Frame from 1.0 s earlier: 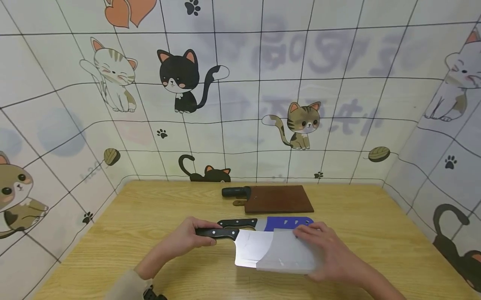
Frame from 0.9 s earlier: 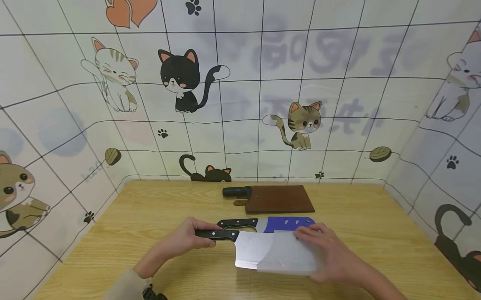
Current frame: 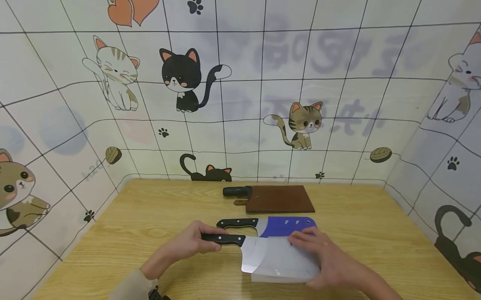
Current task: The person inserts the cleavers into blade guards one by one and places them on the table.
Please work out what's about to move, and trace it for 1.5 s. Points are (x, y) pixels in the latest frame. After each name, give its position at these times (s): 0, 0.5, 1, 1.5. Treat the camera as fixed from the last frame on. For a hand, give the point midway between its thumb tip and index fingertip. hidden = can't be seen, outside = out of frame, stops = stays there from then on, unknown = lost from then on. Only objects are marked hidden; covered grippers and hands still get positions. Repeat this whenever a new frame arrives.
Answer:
steel cleaver with black handle: (259, 252) (264, 249) (265, 254) (268, 268)
translucent white blade guard: (288, 260) (289, 254) (287, 260) (290, 272)
left hand: (228, 243) (237, 243) (240, 249) (232, 262)
right hand: (297, 262) (296, 256) (294, 262) (297, 276)

